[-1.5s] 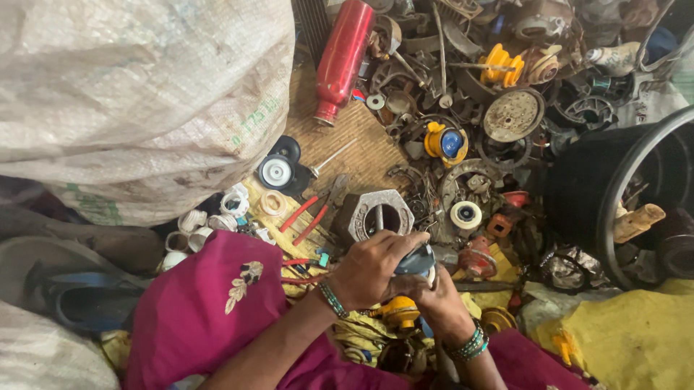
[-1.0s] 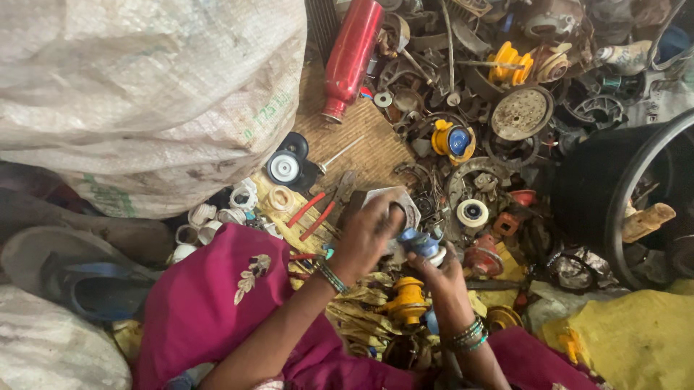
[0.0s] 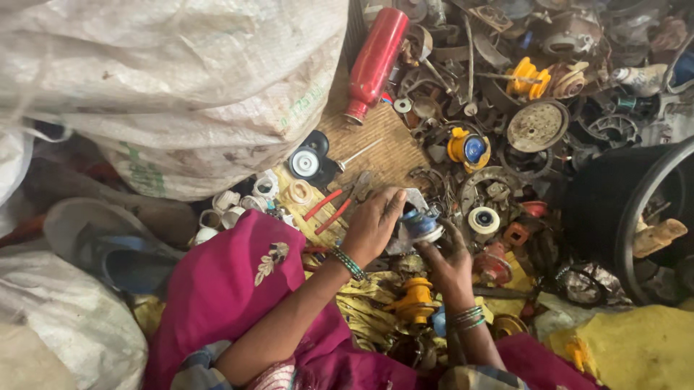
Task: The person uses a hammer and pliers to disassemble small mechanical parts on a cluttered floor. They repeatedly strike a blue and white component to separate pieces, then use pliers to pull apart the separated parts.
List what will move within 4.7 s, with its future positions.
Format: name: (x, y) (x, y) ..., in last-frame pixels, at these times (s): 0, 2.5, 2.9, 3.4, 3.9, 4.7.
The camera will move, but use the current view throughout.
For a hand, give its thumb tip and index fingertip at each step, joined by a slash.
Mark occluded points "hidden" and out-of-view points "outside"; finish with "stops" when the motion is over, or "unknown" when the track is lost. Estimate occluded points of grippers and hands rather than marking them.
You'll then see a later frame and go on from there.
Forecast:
blue and white regulator part: (421, 225) (420, 181) (423, 207) (404, 227) (401, 222) (401, 221)
left hand: (402, 195)/(403, 194) (394, 248)/(400, 222) (414, 232)/(412, 219) (394, 243)/(398, 224) (391, 237)/(391, 230) (387, 238)/(387, 224)
right hand: (422, 244)/(441, 219) (452, 195)/(457, 169) (512, 241)/(522, 221) (437, 290)/(450, 275) (416, 314)/(413, 302) (415, 305)/(412, 292)

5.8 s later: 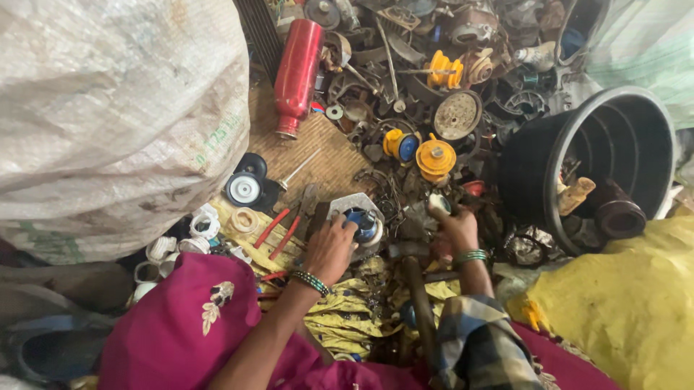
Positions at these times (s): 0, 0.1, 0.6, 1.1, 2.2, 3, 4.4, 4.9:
blue and white regulator part: (362, 224) (364, 224) (364, 218) (362, 209) (333, 217) (324, 215) (345, 221) (340, 216)
hammer with wooden handle: (416, 288) (416, 288) (416, 288) (409, 288) (418, 256) (369, 253) (381, 273) (378, 271)
left hand: (355, 245)/(351, 232) (356, 244)/(352, 233) (361, 227)/(358, 223) (348, 207)/(341, 205) (326, 226)/(323, 222) (320, 221)/(318, 219) (338, 230)/(334, 215) (237, 189)/(236, 186)
right hand: (427, 203)/(428, 202) (444, 196)/(426, 203) (438, 267)/(442, 252) (406, 291)/(403, 291) (390, 290)/(415, 265) (373, 280)/(391, 256) (371, 281)/(391, 249) (367, 279)/(379, 255)

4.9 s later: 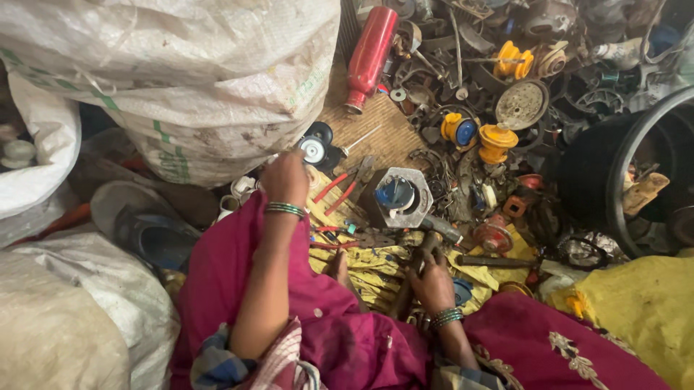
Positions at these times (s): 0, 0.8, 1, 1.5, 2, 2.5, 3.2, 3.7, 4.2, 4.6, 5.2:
blue and white regulator part: (396, 195) (396, 195) (396, 195) (396, 195) (396, 195) (396, 195) (396, 195) (396, 195) (396, 181) (429, 218) (422, 214)
hammer with wooden handle: (422, 260) (427, 258) (429, 259) (443, 275) stops
red-handled pliers: (347, 237) (365, 235) (375, 234) (396, 228) (387, 230) (387, 221) (384, 218) (380, 214) (363, 200) (389, 234) (375, 242)
left hand: (303, 163)/(303, 160) (352, 230)/(346, 220) (359, 231)/(351, 220) (390, 219)/(387, 219) (366, 216)/(363, 209) (368, 215)/(361, 201) (367, 230)/(369, 201) (359, 247)/(356, 196) (355, 226)/(352, 212) (367, 267)/(368, 229) (355, 259)/(342, 240)
right hand: (409, 269)/(425, 248) (403, 261)/(418, 242) (405, 255)/(419, 235) (398, 246)/(398, 231) (390, 238)/(378, 233) (396, 227)/(387, 222) (385, 227)/(375, 217) (379, 226)/(371, 214) (414, 216)/(405, 209) (442, 216)/(437, 197) (434, 219)/(436, 198)

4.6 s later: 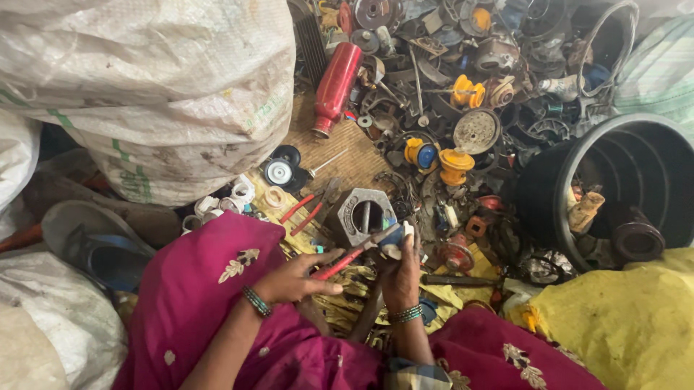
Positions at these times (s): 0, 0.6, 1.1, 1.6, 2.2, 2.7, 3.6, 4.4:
blue and white regulator part: (395, 238) (389, 235) (348, 186) (345, 197) (358, 202) (357, 205) (355, 212) (357, 212)
hammer with wooden handle: (375, 298) (375, 298) (375, 298) (378, 285) (367, 280) (312, 239) hidden (297, 281)
red-handled pliers: (354, 253) (344, 262) (312, 206) (312, 216) (327, 220) (330, 223) (323, 229) (329, 236)
left hand: (338, 289)/(341, 251) (328, 283)/(316, 263) (298, 226)/(279, 217) (290, 239)/(281, 203) (311, 220)/(296, 211) (314, 227)/(298, 221) (303, 247)/(300, 215) (308, 255)/(307, 217)
right hand: (410, 237)/(407, 219) (403, 240)/(406, 220) (417, 261)/(422, 252) (388, 282)/(380, 288) (405, 286)/(415, 276) (411, 265)/(427, 257) (454, 288)/(483, 276) (413, 284)/(427, 266)

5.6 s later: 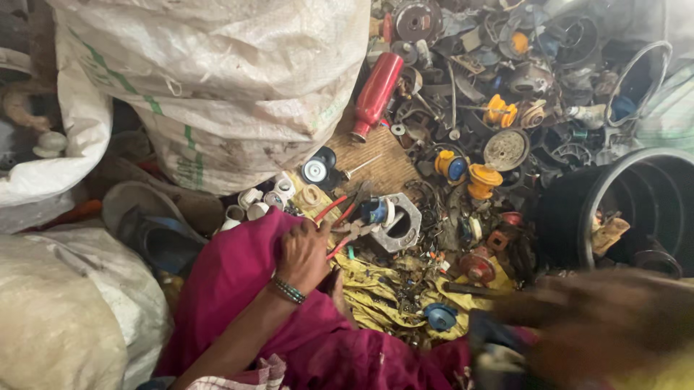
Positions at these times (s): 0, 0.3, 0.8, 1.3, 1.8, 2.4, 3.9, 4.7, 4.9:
blue and white regulator part: (376, 212) (352, 194) (389, 189) (393, 199) (393, 196) (393, 194) (400, 207) (392, 201) (400, 197)
hammer with wooden handle: (618, 314) (436, 226) (565, 248) (631, 243) (622, 228) (424, 238) (609, 262) (447, 286) (428, 294)
red-handled pliers: (346, 233) (320, 216) (352, 207) (364, 204) (364, 206) hidden (372, 216) (352, 209) (354, 209)
left hand: (320, 252)/(322, 227) (312, 233)/(306, 223) (325, 222)/(332, 196) (355, 202)/(345, 195) (363, 205)/(347, 197) (367, 199)/(360, 195) (354, 213)/(353, 214) (338, 232)/(337, 199) (343, 230)/(339, 196)
right hand: (538, 288)/(572, 276) (417, 266)/(430, 257) (494, 284)/(520, 276) (511, 268)/(529, 260) (512, 269)/(533, 251) (411, 278)/(432, 257) (514, 280)/(535, 277) (442, 295)/(428, 296) (421, 297)/(411, 299)

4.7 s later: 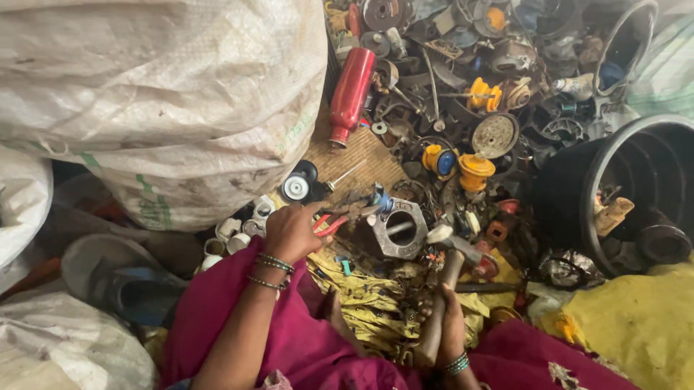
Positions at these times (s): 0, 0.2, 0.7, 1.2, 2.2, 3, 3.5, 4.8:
blue and white regulator part: (381, 200) (388, 195) (399, 169) (391, 132) (431, 228) (430, 240) (432, 230) (413, 236)
hammer with wooden handle: (448, 282) (430, 292) (419, 301) stops
red-handled pliers: (340, 214) (342, 214) (351, 202) (343, 178) (367, 236) (366, 241) (364, 235) (360, 237)
white plastic ring cap: (439, 234) (439, 234) (444, 228) (341, 244) (312, 283) stops
left hand: (328, 240)/(323, 206) (333, 238)/(325, 202) (351, 226)/(333, 190) (346, 207)/(325, 175) (354, 260)/(355, 217) (349, 263)/(352, 217) (351, 261)/(353, 219) (336, 232)/(363, 220)
right hand: (444, 287)/(431, 290) (424, 292)/(414, 295) (435, 238)/(449, 225) (393, 247)/(405, 226) (440, 246)/(442, 229) (430, 258)/(438, 232) (438, 249)/(443, 229) (403, 260)/(415, 226)

